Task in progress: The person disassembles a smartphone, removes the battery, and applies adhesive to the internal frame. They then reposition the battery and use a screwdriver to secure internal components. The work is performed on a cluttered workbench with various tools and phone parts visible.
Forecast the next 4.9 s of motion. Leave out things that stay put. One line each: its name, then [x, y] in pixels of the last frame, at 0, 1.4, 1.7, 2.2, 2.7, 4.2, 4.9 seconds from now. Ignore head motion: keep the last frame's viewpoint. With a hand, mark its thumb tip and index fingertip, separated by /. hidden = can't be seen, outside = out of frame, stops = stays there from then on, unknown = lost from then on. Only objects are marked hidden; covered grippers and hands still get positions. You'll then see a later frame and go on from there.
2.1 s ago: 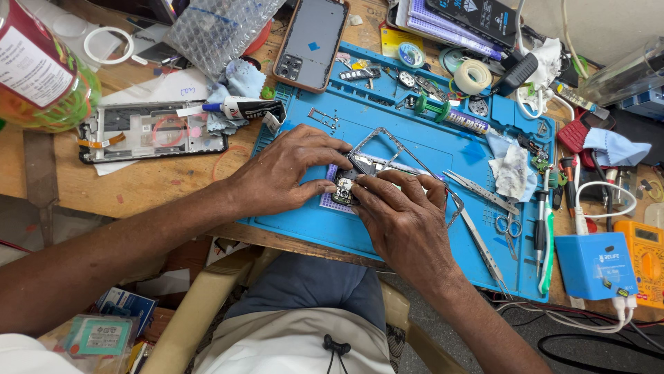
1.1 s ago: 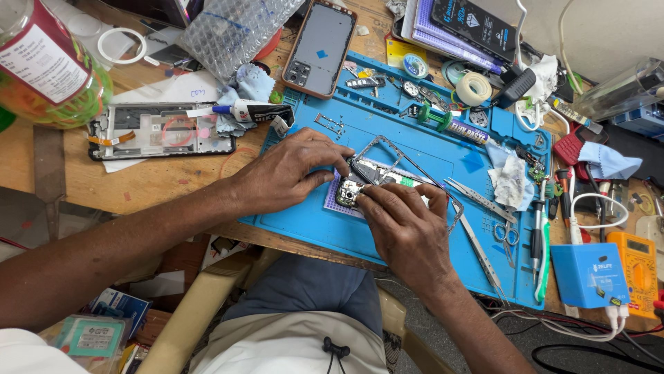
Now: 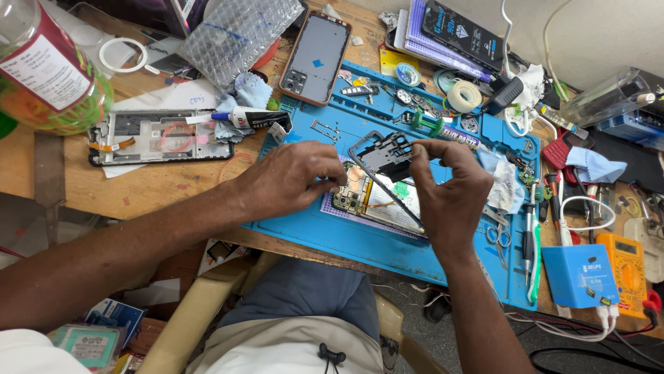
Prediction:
black motherboard cover plate: [387, 156] [410, 176] [342, 122] [330, 158] [306, 152] [358, 190] [354, 187]
left hand: [334, 189]/[337, 182] [416, 157]/[407, 154] [356, 149]/[373, 121] [315, 151]/[320, 133] [288, 143]/[294, 125] [340, 209]/[350, 168] [330, 188]/[346, 150]
right hand: [414, 148]/[418, 145] [427, 171]/[430, 161] [404, 198]/[411, 198] [381, 211]/[407, 151] [386, 215]/[410, 147] [389, 219]/[422, 146] [391, 228]/[402, 153]

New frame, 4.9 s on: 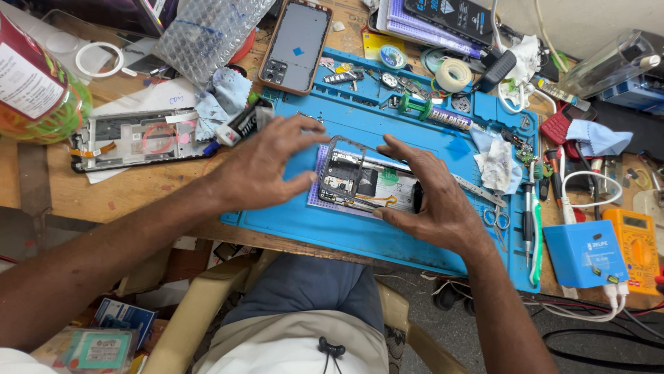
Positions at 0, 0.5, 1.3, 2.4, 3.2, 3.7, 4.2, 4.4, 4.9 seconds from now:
opened smartphone with exposed battery: [370, 185] [366, 183] [368, 184] [396, 146] [386, 121] [386, 122] [395, 162] [392, 157] [363, 172]
thin dark phone frame: [371, 178] [366, 182] [368, 183] [396, 143] [385, 120] [386, 122] [395, 162] [392, 156] [364, 166]
black motherboard cover plate: [341, 177] [341, 177] [359, 146] hidden [397, 88] [389, 83] hidden hidden hidden
left hand: [315, 179]/[331, 138] [317, 180]/[325, 127] [331, 131]/[355, 132] [387, 124]/[410, 110] [361, 119]/[374, 125] [356, 104]/[365, 127] [372, 169]/[380, 149] [350, 151]/[353, 137] [313, 165]/[329, 142]
right hand: [382, 217]/[389, 137] [382, 221]/[371, 148] [363, 197]/[407, 140] [437, 151]/[444, 128] [404, 145]/[402, 134] [407, 183]/[406, 172] [418, 181]/[426, 160] [413, 180]/[433, 151] [393, 188]/[396, 169]

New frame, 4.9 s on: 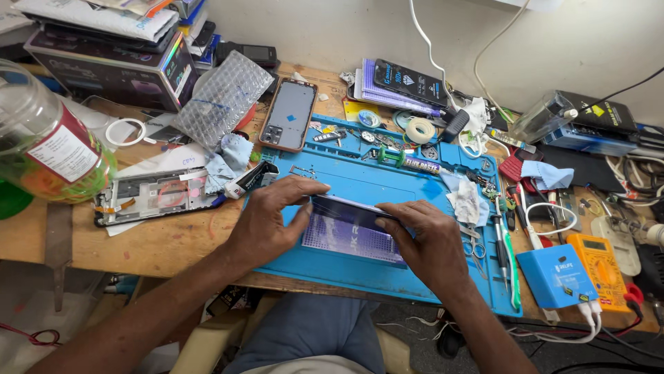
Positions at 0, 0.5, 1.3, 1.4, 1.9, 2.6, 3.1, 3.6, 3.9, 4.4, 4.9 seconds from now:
opened smartphone with exposed battery: [353, 212] [364, 210] [385, 219] [389, 220] [395, 220] [409, 216] [363, 205] [359, 210] [362, 211] [384, 214] [408, 216]
thin dark phone frame: [353, 207] [364, 204] [386, 217] [392, 216] [395, 220] [414, 208] [364, 202] [359, 205] [362, 205] [384, 208] [409, 212]
left hand: [310, 209]/[323, 189] [340, 205]/[344, 197] [369, 218]/[383, 211] [370, 220]/[380, 213] [370, 222]/[379, 215] [383, 207]/[394, 195] [346, 211]/[350, 189] [348, 211]/[351, 195] [339, 209]/[343, 198] [358, 213]/[364, 194] [379, 213]/[384, 207]
right hand: [380, 223]/[380, 207] [381, 217]/[382, 204] [395, 227]/[399, 210] [401, 230]/[408, 212] [418, 236]/[426, 214] [427, 220]/[432, 198] [386, 222]/[385, 208] [373, 221]/[374, 203] [381, 221]/[382, 207] [395, 221]/[399, 207] [419, 226]/[424, 209]

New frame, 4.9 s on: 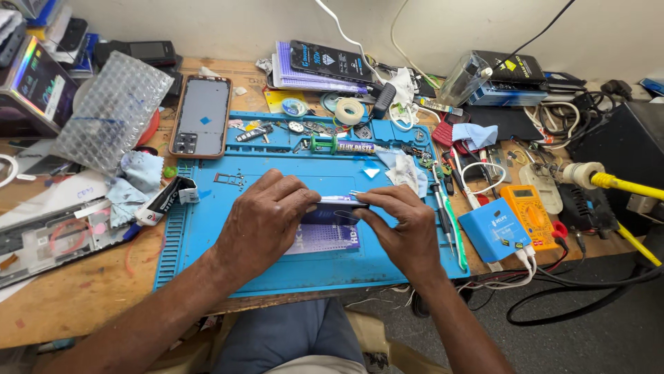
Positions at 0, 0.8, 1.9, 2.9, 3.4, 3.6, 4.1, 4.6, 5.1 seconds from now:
opened smartphone with exposed battery: [334, 209] [296, 220] [304, 220] [301, 231] stops
thin dark phone frame: [334, 205] [296, 220] [304, 220] [301, 231] stops
black motherboard cover plate: hidden [262, 219] [269, 230] stops
black and silver precision screwdriver: [443, 213] [443, 213] [443, 213] [437, 193] [397, 179] [380, 174] [334, 159] [261, 135] [255, 141]
small SIM card tray: [228, 180] [228, 180] [228, 180] [228, 180] [228, 180] [228, 180] [228, 180] [210, 177] [199, 182]
left hand: [310, 209]/[314, 201] [251, 241]/[248, 191] [254, 255]/[251, 201] [269, 283]/[270, 215] [219, 274]/[224, 253] [198, 250]/[176, 201] [204, 211]/[201, 202] [197, 195]/[205, 183] [202, 200]/[196, 193]
right hand: [356, 211]/[357, 194] [340, 249]/[339, 211] [386, 210]/[380, 191] [423, 191]/[417, 178] [459, 199]/[452, 186] [445, 213]/[438, 190] [340, 155]/[348, 132] [256, 148]/[273, 94] [253, 157]/[257, 104]

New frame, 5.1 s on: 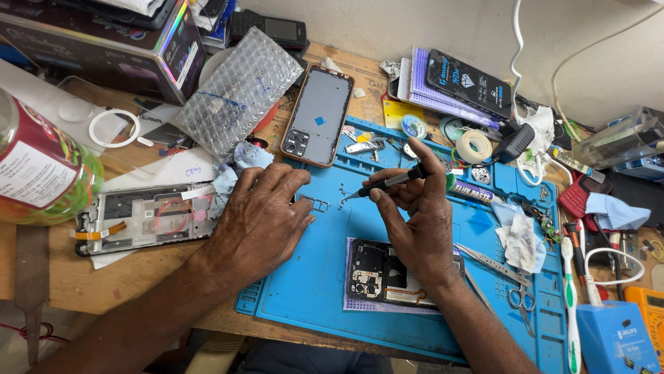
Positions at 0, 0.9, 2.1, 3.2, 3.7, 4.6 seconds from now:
opened smartphone with exposed battery: [396, 275] [396, 275] [406, 271] [399, 267] [397, 268] [392, 262]
thin dark phone frame: [396, 275] [396, 275] [406, 271] [399, 267] [397, 268] [392, 262]
black and silver precision screwdriver: [390, 182] [408, 199] [433, 296] [403, 294] [396, 290] [465, 285]
left hand: [307, 222]/[302, 211] [318, 228]/[320, 212] [359, 312]/[363, 244] [356, 311]/[363, 256] [355, 310]/[365, 253] [359, 314]/[370, 249]
right hand: [376, 194]/[410, 143] [393, 215]/[436, 165] [424, 301]/[473, 268] [382, 300]/[397, 265] [384, 295]/[398, 257] [479, 281]/[557, 249]

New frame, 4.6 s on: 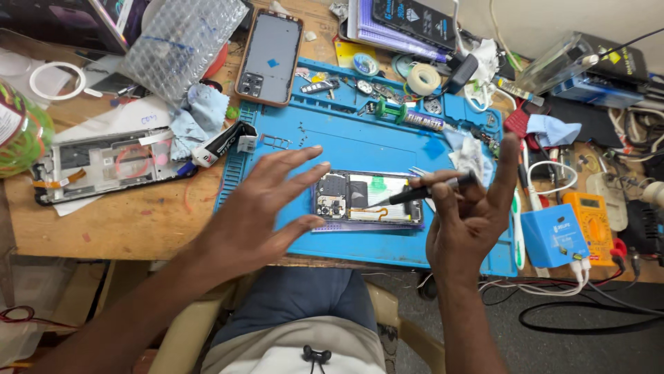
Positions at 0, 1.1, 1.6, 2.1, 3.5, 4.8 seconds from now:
black and silver precision screwdriver: [420, 192] [533, 267] [444, 225] [557, 267] [413, 225] [375, 232]
left hand: [322, 226]/[329, 163] [330, 197]/[339, 131] [336, 288]/[361, 206] [261, 206]/[265, 174] [314, 239]/[324, 180] [314, 241]/[325, 184]
right hand: [433, 187]/[504, 149] [601, 282]/[604, 270] [442, 245]/[456, 205] [524, 215]/[504, 210] [401, 227]/[443, 196] [358, 237]/[390, 209]

